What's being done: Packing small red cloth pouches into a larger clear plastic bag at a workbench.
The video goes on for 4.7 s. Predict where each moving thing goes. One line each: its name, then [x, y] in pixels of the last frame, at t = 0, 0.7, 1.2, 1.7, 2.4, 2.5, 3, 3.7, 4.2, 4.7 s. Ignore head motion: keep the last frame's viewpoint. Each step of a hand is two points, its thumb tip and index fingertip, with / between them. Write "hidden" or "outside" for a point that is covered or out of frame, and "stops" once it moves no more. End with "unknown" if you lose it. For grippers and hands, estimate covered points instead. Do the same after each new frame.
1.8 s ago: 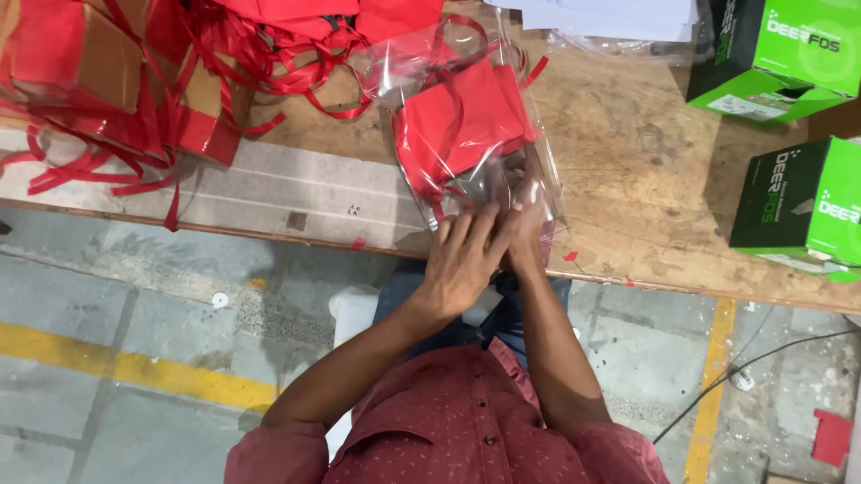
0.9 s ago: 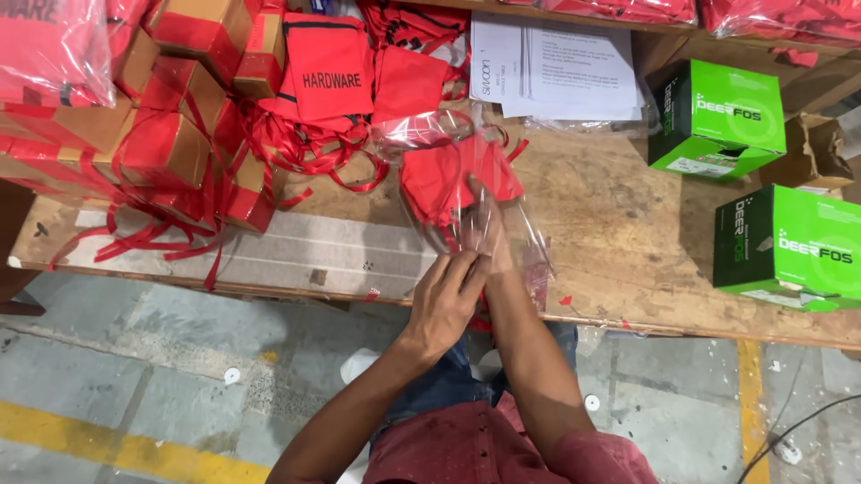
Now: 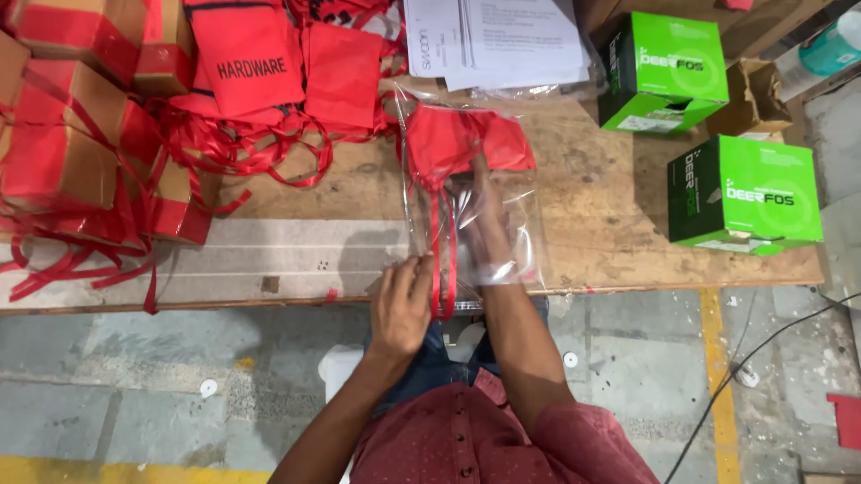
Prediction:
clear plastic bag: [471, 195] [473, 205] [474, 212] [480, 206] [483, 204] [485, 205] [481, 200] [519, 212] [507, 204] [521, 197]
bunch of small red pouches: [464, 142] [465, 155] [469, 163] [473, 163] [480, 145] [483, 146] [481, 148] [519, 165] [506, 164] [532, 158]
bunch of red HARDWARE pouches: [250, 59] [250, 59] [250, 59] [250, 59] [250, 59] [250, 59] [250, 59] [250, 59] [250, 59] [286, 58]
left hand: [421, 288]/[431, 253] [431, 291]/[438, 262] [429, 290]/[437, 262] [429, 287]/[435, 261] [419, 278]/[421, 258] [421, 277]/[423, 258] [432, 283]/[438, 265] [453, 292]/[460, 273] [404, 215]/[384, 178] [292, 76]/[220, 52]
right hand: [474, 155]/[464, 153] [496, 171]/[519, 159] [503, 187]/[510, 182] [503, 214]/[504, 203] [500, 169]/[504, 166] [503, 169]/[501, 164] [503, 207]/[511, 158] [491, 220]/[481, 188] [479, 250]/[490, 208] [497, 266]/[508, 236]

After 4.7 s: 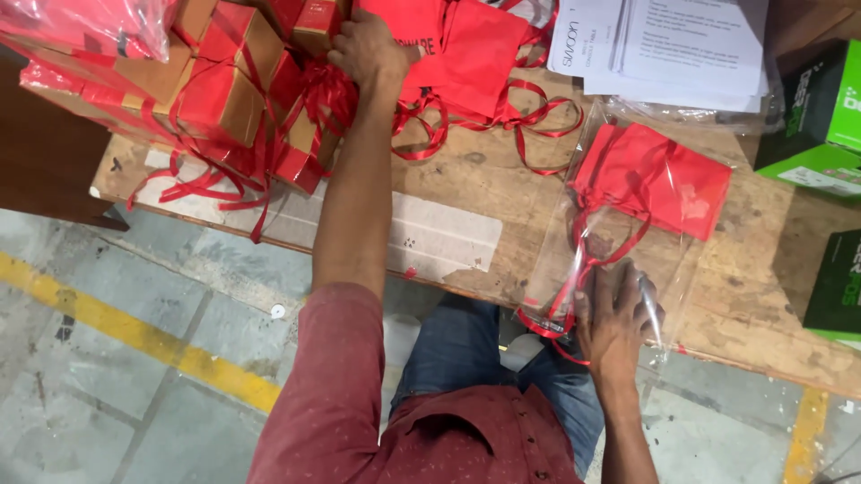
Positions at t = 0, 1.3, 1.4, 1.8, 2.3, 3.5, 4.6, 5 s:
clear plastic bag: [626, 226] [623, 233] [625, 232] [627, 233] [633, 262] [614, 267] [614, 267] [614, 276]
bunch of red HARDWARE pouches: [414, 34] [433, 36] [439, 30] [455, 4] [622, 341] [608, 418] outside [610, 462]
left hand: [413, 50]/[350, 16] [419, 36]/[386, 35] [419, 40]/[394, 33] [437, 40]/[429, 33] [502, 297]/[485, 290] [540, 429]/[532, 336] [599, 397]/[614, 364] [562, 322]/[577, 313]
right hand: [579, 296]/[600, 267] [581, 297]/[601, 272] [583, 297]/[602, 272] [590, 305]/[611, 280] [559, 336]/[590, 276] [557, 383]/[562, 344] outside/[615, 471] outside/[572, 459]

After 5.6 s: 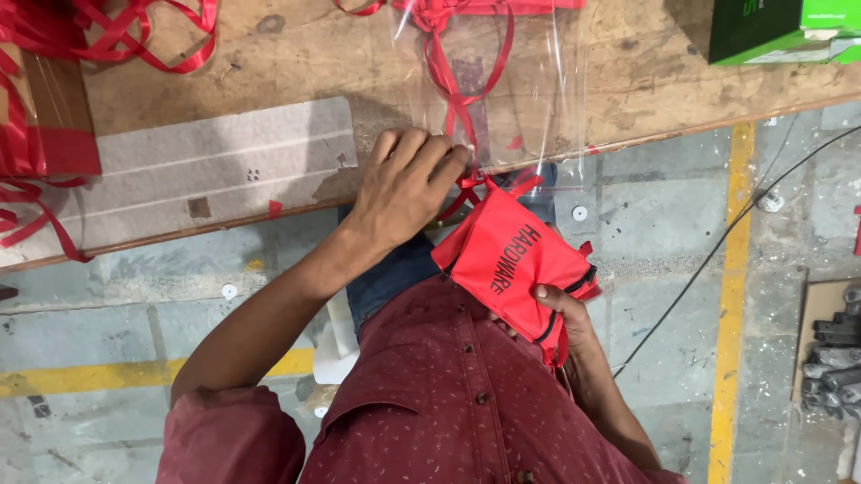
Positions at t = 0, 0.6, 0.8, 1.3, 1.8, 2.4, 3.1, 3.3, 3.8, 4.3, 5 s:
clear plastic bag: [495, 74] [497, 56] [498, 47] [499, 24] [480, 3] [462, 20] [445, 13] [434, 9] [439, 15] [420, 37] [420, 37]
bunch of red HARDWARE pouches: [514, 262] [513, 225] [542, 196] [499, 89] outside outside outside outside outside stops
left hand: [449, 172]/[460, 151] [443, 152]/[454, 129] [437, 154]/[451, 130] [445, 157]/[456, 124] [423, 156]/[433, 133] [413, 167]/[416, 135] [405, 171]/[410, 137] [383, 158]/[379, 136] [365, 141]/[355, 110] outside outside
right hand: [544, 292]/[514, 289] [533, 248]/[504, 234] [553, 226]/[515, 213] [505, 131]/[488, 118] outside [458, 31]/[439, 27] [447, 44]/[445, 66] [427, 28]/[416, 58] [397, 81]/[396, 88] [419, 249]/[418, 204] [466, 248]/[466, 212]

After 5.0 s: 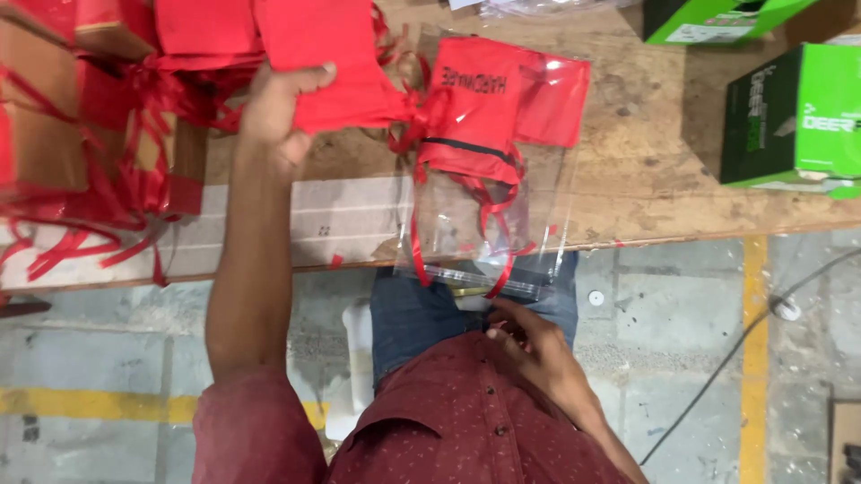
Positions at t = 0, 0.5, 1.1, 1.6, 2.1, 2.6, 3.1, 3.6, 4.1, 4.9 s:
clear plastic bag: [495, 164] [495, 164] [495, 164] [495, 164] [495, 164] [495, 164] [510, 175] [528, 168] [555, 175] [561, 174]
bunch of plain red pouches: [330, 65] [394, 268] [430, 339] [411, 335] [474, 314] [582, 372] [497, 345] [541, 288] [551, 250] [573, 172]
left hand: [329, 70]/[333, 37] [372, 302]/[387, 209] [418, 308]/[412, 248] [354, 307]/[388, 266] [430, 299]/[453, 259] [474, 314]/[463, 268] [476, 243]/[486, 227] [500, 249]/[512, 234] [527, 274]/[531, 245] [527, 289]/[534, 277]
right hand: [494, 334]/[496, 301] [514, 265]/[449, 209] [445, 337]/[449, 278] [551, 396]/[515, 291] [507, 348]/[526, 315] [594, 406]/[572, 396] [514, 359]/[506, 344] [528, 305]/[510, 292] [539, 277]/[516, 270] [558, 193]/[539, 179]

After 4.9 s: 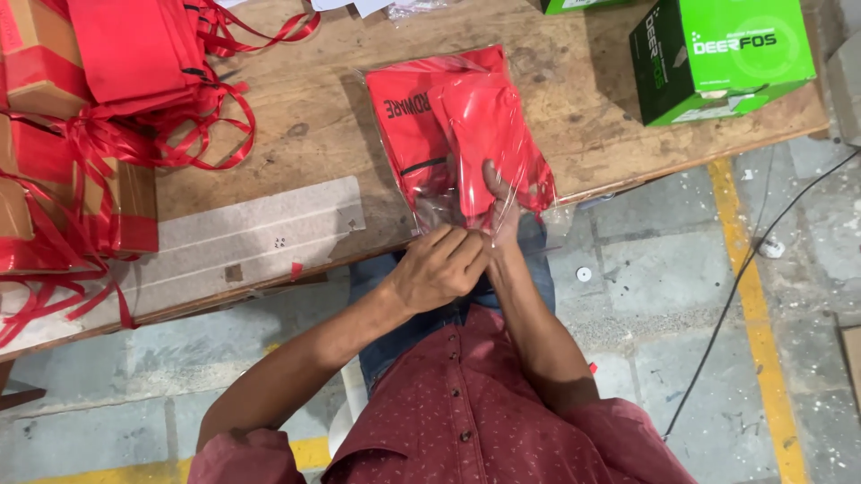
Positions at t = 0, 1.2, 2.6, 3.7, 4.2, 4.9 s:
clear plastic bag: [464, 141] [458, 138] [422, 151] [378, 174] [393, 171] [400, 163]
bunch of plain red pouches: [491, 141] [485, 112] [431, 151] [383, 174] [417, 168] [414, 159]
left hand: [473, 258]/[476, 245] [463, 233]/[472, 193] [486, 245]/[482, 222] [365, 209]/[346, 186] [363, 213]/[337, 190] [352, 138]/[309, 109]
right hand: [492, 166]/[473, 157] [496, 137]/[485, 133] [474, 202]/[458, 180] [420, 185]/[441, 157] [471, 153]/[483, 153] [451, 181]/[454, 127]

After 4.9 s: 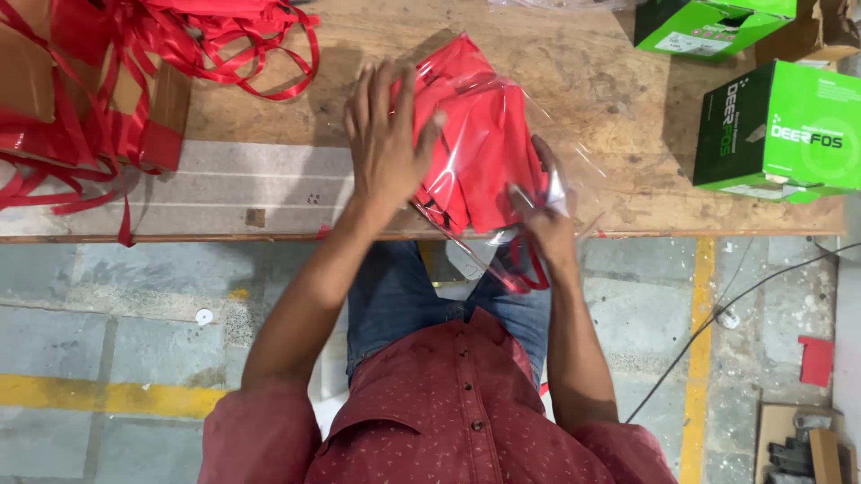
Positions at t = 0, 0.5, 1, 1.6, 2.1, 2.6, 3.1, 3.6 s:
clear plastic bag: [478, 155] [486, 165] [487, 159] [486, 158] [483, 153] [481, 144] [490, 136] [481, 148]
bunch of plain red pouches: [484, 155] [482, 134] [489, 127] [495, 131] [489, 123] [476, 112] [491, 108] [480, 124]
left hand: [440, 113]/[409, 66] [449, 76]/[432, 65] [488, 177]/[455, 100] [492, 183]/[452, 101] [491, 189]/[454, 105] [488, 190]/[466, 115] [459, 124]/[450, 61] [449, 101]/[447, 56]
right hand: [512, 189]/[539, 138] [511, 136]/[521, 115] [523, 133]/[549, 122] [528, 145]/[556, 125] [496, 152]/[495, 150] [509, 126]/[519, 113] [506, 159]/[505, 138] [483, 190]/[481, 173]

